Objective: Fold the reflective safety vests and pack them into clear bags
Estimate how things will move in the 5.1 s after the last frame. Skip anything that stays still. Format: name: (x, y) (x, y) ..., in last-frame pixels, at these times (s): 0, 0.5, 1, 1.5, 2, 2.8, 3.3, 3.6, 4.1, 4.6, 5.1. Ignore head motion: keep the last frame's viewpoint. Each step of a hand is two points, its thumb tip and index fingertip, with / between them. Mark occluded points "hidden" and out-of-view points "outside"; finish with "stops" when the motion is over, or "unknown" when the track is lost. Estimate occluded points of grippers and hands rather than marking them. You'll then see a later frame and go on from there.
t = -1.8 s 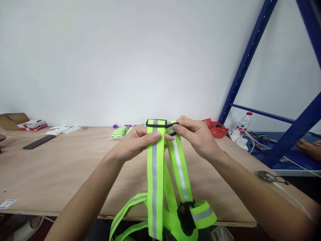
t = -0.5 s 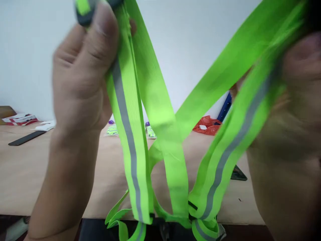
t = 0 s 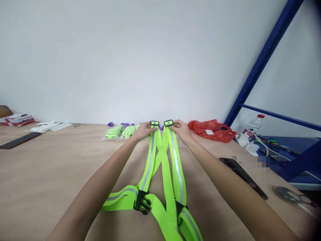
neon green reflective safety vest: (163, 177) (158, 168) (159, 169) (162, 163) (160, 160) (161, 163) (161, 161) (159, 162) (159, 162) (159, 162) (155, 161)
left hand: (160, 128)/(158, 127) (152, 130)/(149, 125) (162, 201)/(169, 183) (171, 198)/(174, 177) (172, 197)/(175, 175) (172, 195)/(175, 176) (173, 190)/(169, 163) (169, 187)/(172, 177) (164, 187)/(169, 177) (166, 190)/(170, 182) (132, 173)/(134, 163)
right hand: (167, 126)/(171, 125) (165, 124)/(166, 123) (199, 208)/(194, 191) (202, 182)/(201, 173) (177, 168)/(175, 168) (183, 159)/(185, 162) (180, 158)/(180, 162) (190, 171)/(190, 163) (211, 189)/(205, 177) (210, 192)/(201, 178) (166, 175)/(165, 172)

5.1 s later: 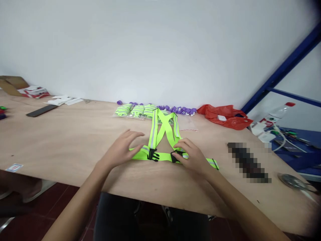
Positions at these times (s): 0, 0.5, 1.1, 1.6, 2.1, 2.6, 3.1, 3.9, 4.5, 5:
left hand: (143, 146)/(145, 138) (124, 160)/(125, 149) (119, 160)/(124, 150) (123, 161)/(128, 147) (152, 162)/(157, 154) (159, 155)/(162, 146) (158, 152)/(160, 140) (163, 148)/(164, 139) (164, 149)/(164, 140) (165, 151)/(165, 139)
right hand: (174, 151)/(174, 149) (153, 160)/(152, 150) (156, 161)/(152, 153) (156, 162)/(152, 154) (181, 160)/(179, 152) (178, 161)/(176, 138) (179, 156)/(178, 138) (180, 150)/(182, 137) (179, 151)/(181, 138) (179, 152)/(179, 142)

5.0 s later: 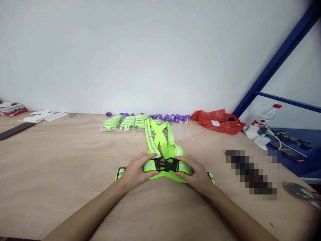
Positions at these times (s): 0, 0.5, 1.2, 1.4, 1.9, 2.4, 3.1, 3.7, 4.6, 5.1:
neon green reflective safety vest: (162, 151) (162, 152) (162, 152) (162, 152) (162, 157) (162, 158) (162, 183) (161, 191) (160, 184) (161, 185)
left hand: (159, 172)/(158, 155) (159, 175)/(158, 155) (159, 180)/(158, 159) (155, 171)/(155, 156) (122, 185)/(127, 172) (118, 188)/(125, 174) (98, 232)/(111, 212) outside/(117, 208) outside/(183, 232) outside/(182, 230)
right hand: (176, 171)/(174, 157) (173, 173)/(173, 154) (176, 168)/(174, 158) (182, 161)/(180, 161) (211, 181)/(207, 164) (216, 187)/(207, 172) (233, 234)/(220, 217) (229, 235)/(217, 211) (166, 194)/(165, 168) (163, 166)/(165, 148)

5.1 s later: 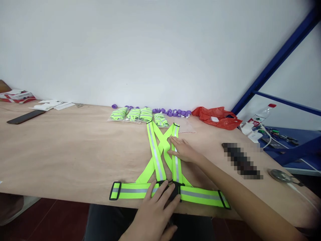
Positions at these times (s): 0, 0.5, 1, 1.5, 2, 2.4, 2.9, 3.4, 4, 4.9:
left hand: (174, 225)/(182, 197) (179, 223)/(182, 196) (176, 197)/(179, 194) (176, 197)/(178, 194) (176, 199)/(179, 197) (176, 199)/(180, 197) (180, 196)/(181, 196) (178, 197)/(181, 196) (182, 219)/(182, 197) (176, 186)/(171, 165)
right hand: (167, 152)/(168, 138) (166, 131)/(163, 129) (147, 124)/(148, 121) (151, 120)/(149, 120) (152, 123)/(149, 121) (155, 127)/(151, 120) (161, 125)/(154, 120) (156, 132)/(154, 122) (153, 157)/(154, 140) (162, 153)/(161, 139)

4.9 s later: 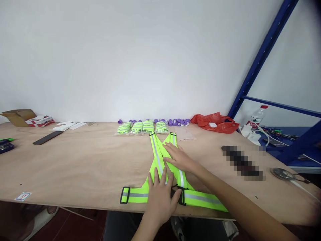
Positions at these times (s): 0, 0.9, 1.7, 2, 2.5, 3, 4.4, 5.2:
neon green reflective safety vest: (167, 173) (169, 171) (168, 168) (168, 168) (167, 168) (169, 166) stops
left hand: (178, 188)/(173, 170) (131, 190)/(126, 190) (132, 184)/(127, 189) (129, 183)/(126, 191) (139, 175)/(130, 171) (180, 178)/(178, 172) (183, 208)/(193, 198) (185, 221)/(193, 196)
right hand: (163, 158)/(162, 146) (218, 196)/(222, 193) (164, 211)/(159, 193) (155, 217)/(151, 195) (160, 216)/(156, 194) (161, 219)/(156, 199) (196, 207)/(189, 193) (222, 199)/(224, 201)

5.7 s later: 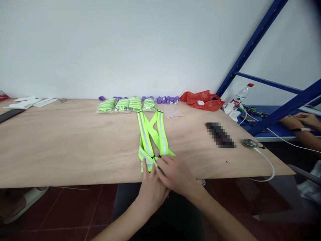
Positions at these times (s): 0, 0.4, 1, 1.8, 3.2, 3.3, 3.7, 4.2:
neon green reflective safety vest: (154, 143) (153, 142) (153, 143) (153, 139) (156, 143) (157, 143) (168, 144) (160, 147)
left hand: (173, 185)/(174, 167) (171, 185)/(175, 173) (157, 183)/(163, 172) (149, 179)/(156, 176) (153, 169)/(153, 164) (154, 169)/(156, 163) (165, 170)/(168, 158) (152, 177)/(159, 163)
right hand: (160, 165)/(161, 170) (155, 161)/(165, 164) (162, 159)/(169, 166) (148, 165)/(154, 169) (177, 168)/(169, 162) (179, 169)/(171, 162) (189, 175)/(182, 164) (181, 175)/(170, 170)

